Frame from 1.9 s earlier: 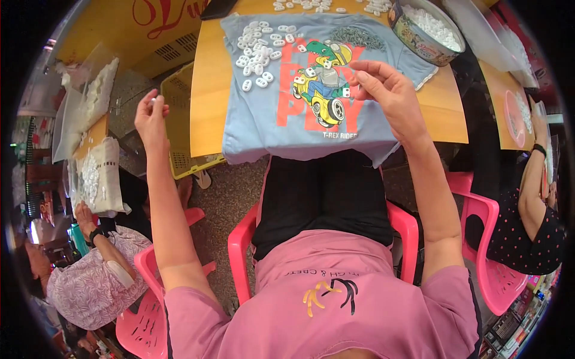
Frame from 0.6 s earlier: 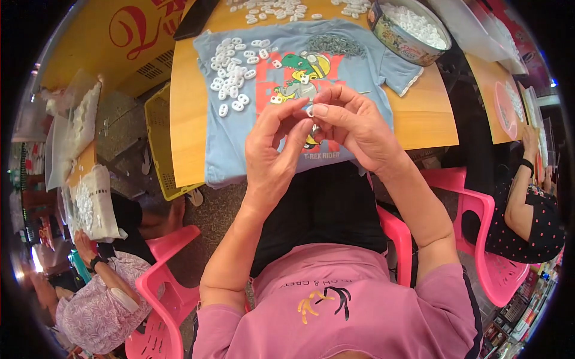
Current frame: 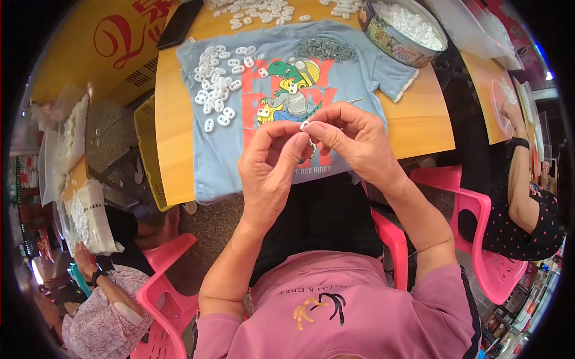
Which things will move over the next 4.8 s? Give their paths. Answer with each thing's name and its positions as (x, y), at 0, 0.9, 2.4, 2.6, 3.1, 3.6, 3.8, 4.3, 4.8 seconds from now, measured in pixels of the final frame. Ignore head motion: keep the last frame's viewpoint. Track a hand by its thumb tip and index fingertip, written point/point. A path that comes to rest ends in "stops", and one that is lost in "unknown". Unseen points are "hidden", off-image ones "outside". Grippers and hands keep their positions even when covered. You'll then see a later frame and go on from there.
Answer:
right hand: (315, 129)/(309, 125) (348, 63)/(343, 55) (324, 76)/(321, 70) (321, 73)/(313, 67) (321, 110)/(310, 109) (320, 117)/(309, 119) (320, 119)/(309, 119) (319, 121)/(310, 120) (313, 127)/(311, 124)

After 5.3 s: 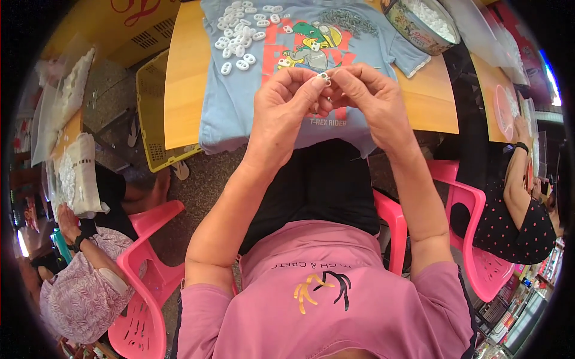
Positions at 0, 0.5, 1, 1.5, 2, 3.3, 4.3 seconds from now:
small white plastic insert: (323, 78) (334, 82) (347, 100) (339, 94) (280, 86) (320, 65) (319, 68)
white oval two-hole shell: (259, 36) (259, 36) (259, 36) (259, 36) (261, 36) (333, 53) (321, 60)
small metal spring: (330, 77) (340, 84) (353, 101) hidden hidden hidden hidden
left hand: (320, 79)/(322, 80) (330, 82)/(331, 84) (346, 100)/(343, 98) (337, 95)/(333, 93) (278, 88)/(278, 89) (320, 68)/(316, 68) (319, 71)/(316, 73)
right hand: (340, 76)/(334, 77) (350, 89)/(349, 81) (363, 102)/(365, 100) (351, 95)/(349, 90) (265, 28)/(269, 25) (350, 51)/(334, 45) (336, 69)/(333, 58)

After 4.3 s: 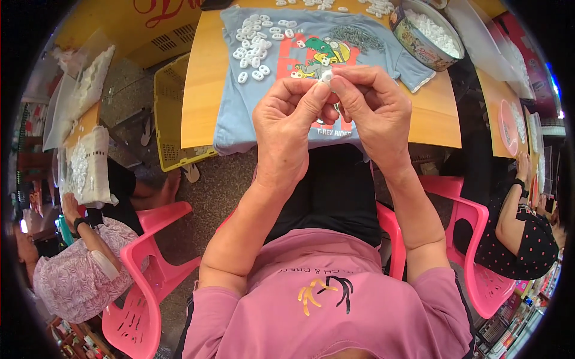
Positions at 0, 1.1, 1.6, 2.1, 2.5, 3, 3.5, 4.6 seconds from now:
white oval two-hole shell: (326, 74) (305, 102) (162, 95) hidden hidden hidden hidden hidden
small white plastic insert: (300, 44) (300, 44) (300, 44) (298, 36) (325, 60) (347, 84) (326, 77) (321, 83)
left hand: (324, 84)/(321, 85) (297, 109)/(318, 92) (167, 94)/(158, 87) (193, 78)/(192, 64) (318, 70)/(317, 65) (334, 96)/(338, 84) (319, 89)/(320, 81) (316, 88)/(317, 87)
right hand: (339, 82)/(337, 72) (320, 105)/(322, 57) (320, 43)/(320, 37) (305, 39)/(305, 36) (330, 59)/(321, 59) (354, 84)/(346, 81) (367, 60)/(368, 54) (364, 57)/(365, 53)

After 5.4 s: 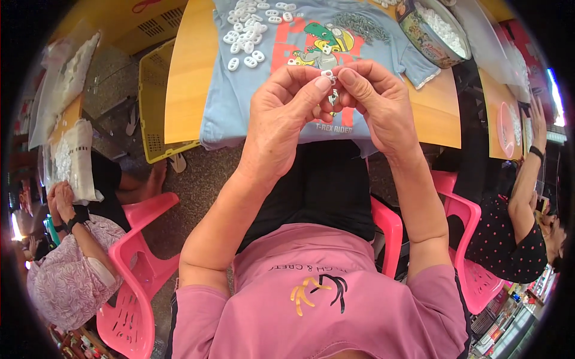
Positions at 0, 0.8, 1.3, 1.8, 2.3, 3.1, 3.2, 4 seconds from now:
small white plastic insert: (327, 76) (327, 79) (318, 75) (330, 82) (334, 89) (251, 81) (251, 81) (277, 82)
white oval two-hole shell: (258, 57) (258, 57) (258, 57) (258, 57) (258, 57) (258, 57) (258, 55) (298, 66)
small metal spring: (336, 77) (333, 79) (325, 75) (336, 83) (338, 90) hidden hidden hidden
left hand: (326, 79)/(325, 79) (327, 82)/(325, 83) (314, 75)/(315, 77) (328, 85)/(327, 87) (335, 92)/(332, 90) (250, 85)/(253, 84) (250, 85)/(253, 84) (275, 88)/(276, 83)
right hand: (348, 74)/(334, 69) (341, 78)/(336, 76) (335, 72)/(328, 72) (344, 83)/(347, 77) (342, 92)/(347, 90) (276, 51)/(280, 43) (271, 52)/(276, 44) (312, 69)/(295, 59)

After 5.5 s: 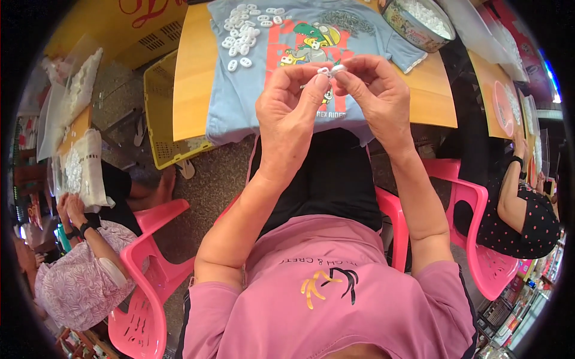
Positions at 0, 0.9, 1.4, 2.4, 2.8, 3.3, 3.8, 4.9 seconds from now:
white oval two-hole shell: (338, 69) (336, 69) (330, 70) (333, 77) (327, 86) (183, 78) hidden hidden
left hand: (323, 78)/(321, 71) (323, 78)/(322, 77) (324, 78)/(322, 75) (329, 79)/(337, 72) (322, 90)/(344, 89) (196, 78)/(197, 62) (167, 103)/(153, 97) (280, 112)/(286, 94)
right hand: (343, 74)/(341, 61) (348, 72)/(351, 67) (345, 74)/(346, 63) (346, 80)/(342, 55) (337, 92)/(336, 55) (335, 69)/(327, 58) (343, 48)/(344, 42) (352, 66)/(353, 61)

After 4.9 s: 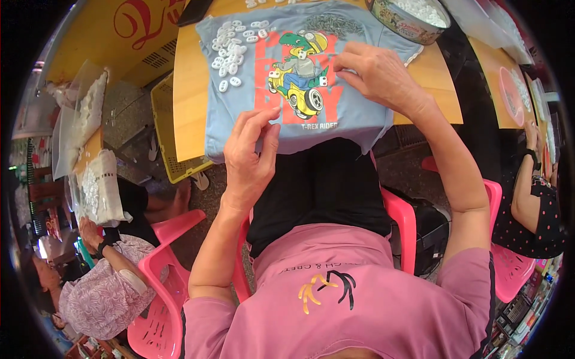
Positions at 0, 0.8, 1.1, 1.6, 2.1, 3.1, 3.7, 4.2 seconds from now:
small metal spring: hidden hidden hidden hidden hidden (314, 30) (321, 59) (308, 77)
left hand: (274, 128)/(277, 109) (288, 154)/(290, 142) (291, 157)/(294, 143) (293, 157)/(295, 144) (293, 156)/(295, 143) (261, 131)/(261, 117) (241, 89)/(232, 80) (254, 83)/(251, 72)
right hand: (345, 71)/(345, 65) (369, 87)/(369, 80) (373, 70)/(374, 65) (351, 39)/(353, 36) (354, 46)/(352, 40) (321, 30)/(325, 29) (332, 61)/(326, 57) (318, 80)/(311, 77)

